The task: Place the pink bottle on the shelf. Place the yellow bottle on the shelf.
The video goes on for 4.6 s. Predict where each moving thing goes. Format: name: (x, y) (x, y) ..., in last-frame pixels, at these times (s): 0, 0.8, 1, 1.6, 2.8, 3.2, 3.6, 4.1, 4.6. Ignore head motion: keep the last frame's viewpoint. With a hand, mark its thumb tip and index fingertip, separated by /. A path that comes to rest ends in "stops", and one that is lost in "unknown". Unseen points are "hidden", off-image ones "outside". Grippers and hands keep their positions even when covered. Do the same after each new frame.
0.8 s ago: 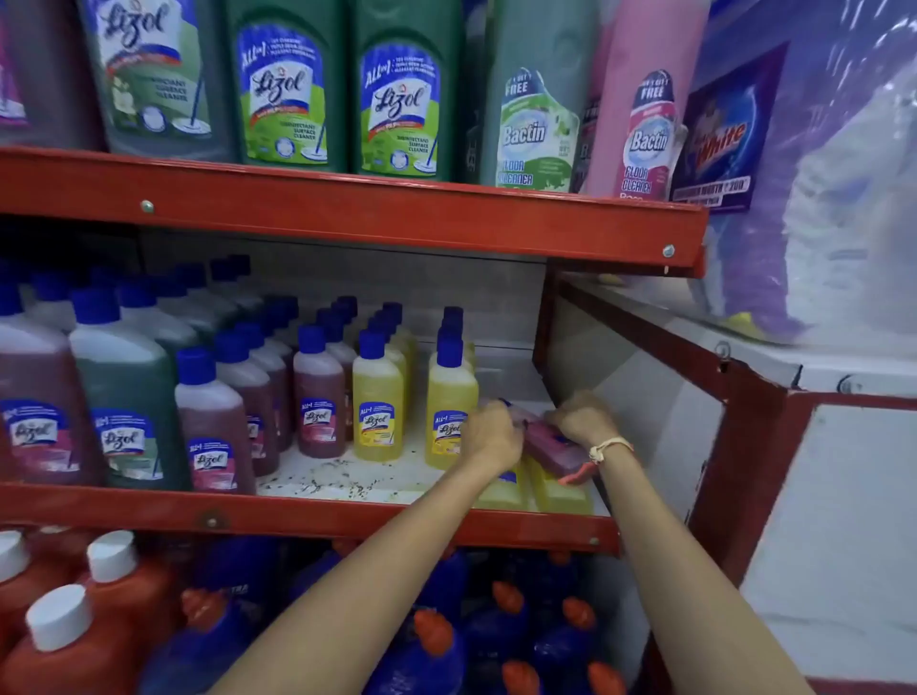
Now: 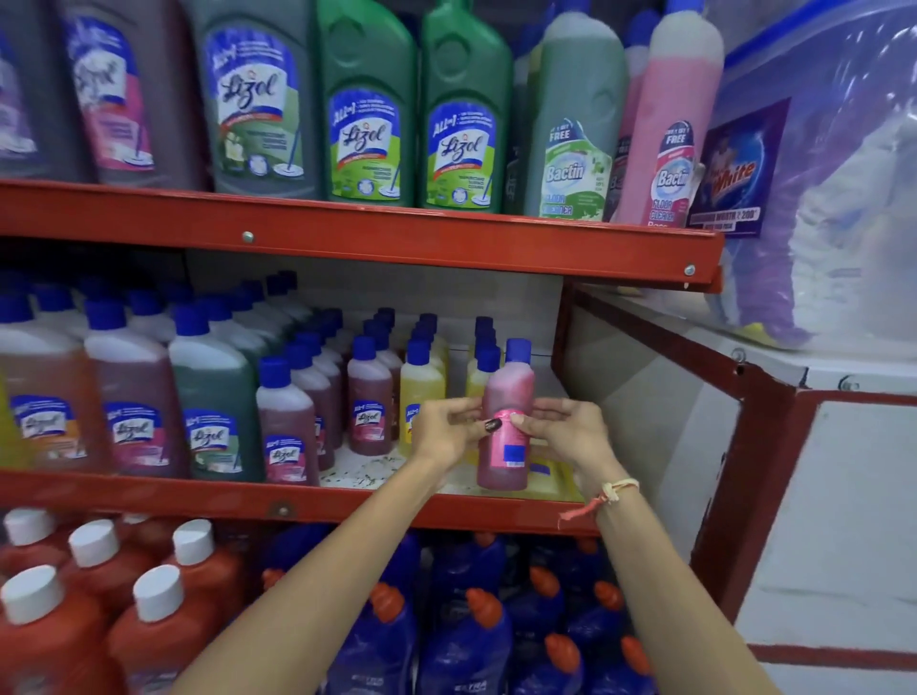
small pink Lizol bottle with blue cap: (506, 420) (388, 422) (387, 415) (367, 416) stops
small yellow Lizol bottle with blue cap: (532, 468) (532, 468) (532, 468) (532, 468) (531, 435) (489, 429) (492, 430) (440, 424) (431, 420)
left hand: (495, 426)/(482, 405) (350, 434)/(370, 433) (332, 424)/(370, 444) (333, 438)/(359, 449) (519, 465)/(505, 442) (463, 464)/(460, 447) (460, 461)/(468, 447) (417, 459)/(420, 435) (436, 456)/(438, 453)
right hand: (511, 423)/(526, 409) (400, 449)/(409, 426) (359, 464)/(383, 437) (350, 450)/(383, 421) (531, 446)/(545, 439) (493, 443)/(509, 427) (475, 439)/(503, 425) (434, 442)/(441, 419) (479, 431)/(483, 425)

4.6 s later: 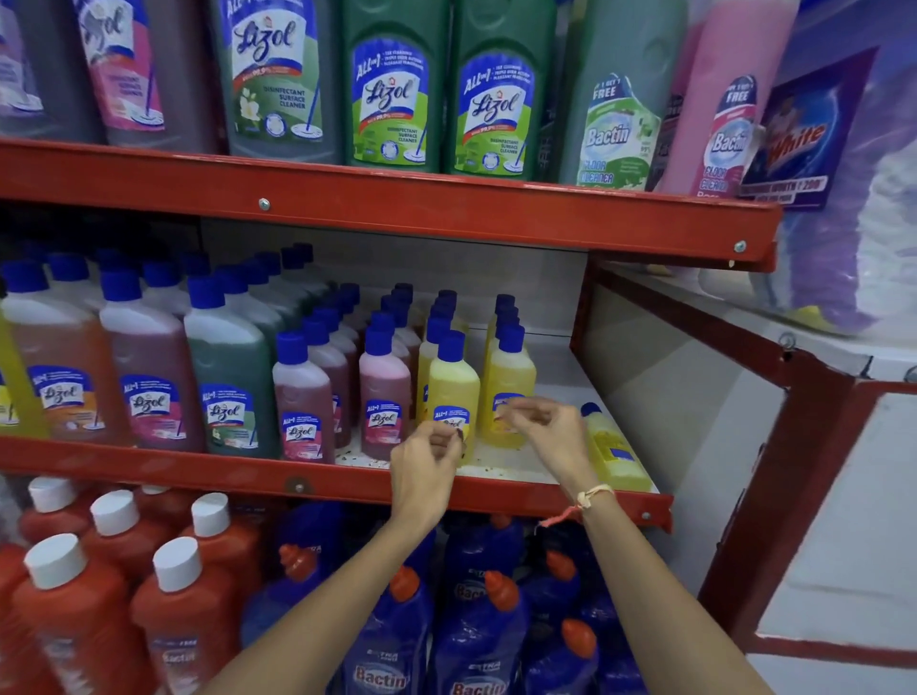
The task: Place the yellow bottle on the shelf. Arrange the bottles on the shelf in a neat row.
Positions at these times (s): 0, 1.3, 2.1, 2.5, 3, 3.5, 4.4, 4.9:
small pink Lizol bottle with blue cap: (384, 398) (384, 398) (384, 398) (384, 398) (384, 396) (368, 406) stops
small yellow Lizol bottle with blue cap: (615, 451) (571, 414) (525, 408) stops
left hand: (457, 438)/(459, 435) (536, 430)/(545, 428) (475, 396)/(503, 415) (395, 425)/(430, 431) (345, 414)/(376, 421) (316, 434)/(351, 421) (388, 440)/(424, 443) (402, 422)/(436, 426)
right hand: (501, 413)/(504, 407) (565, 436)/(566, 406) (524, 424)/(530, 405) (537, 421)/(559, 399) (410, 413)/(379, 437) (397, 422)/(385, 443) (476, 429)/(445, 464) (479, 408)/(467, 462)

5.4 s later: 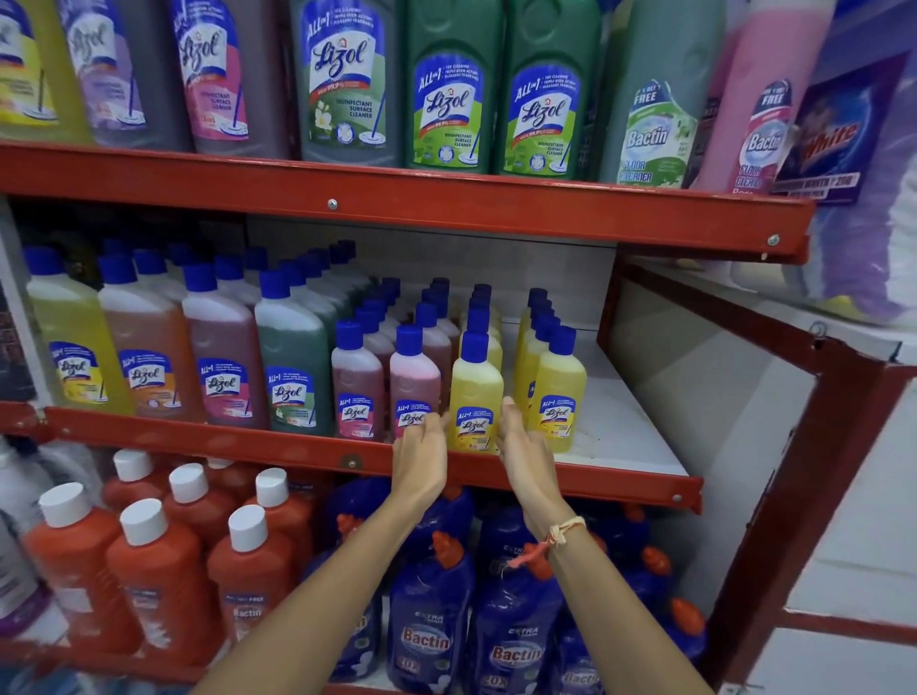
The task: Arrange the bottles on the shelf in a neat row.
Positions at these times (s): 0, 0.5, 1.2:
left hand: (435, 413)/(463, 418) (521, 411)/(545, 432) (515, 415)/(536, 432)
right hand: (503, 394)/(484, 433) (592, 411)/(563, 422) (579, 404)/(534, 437)

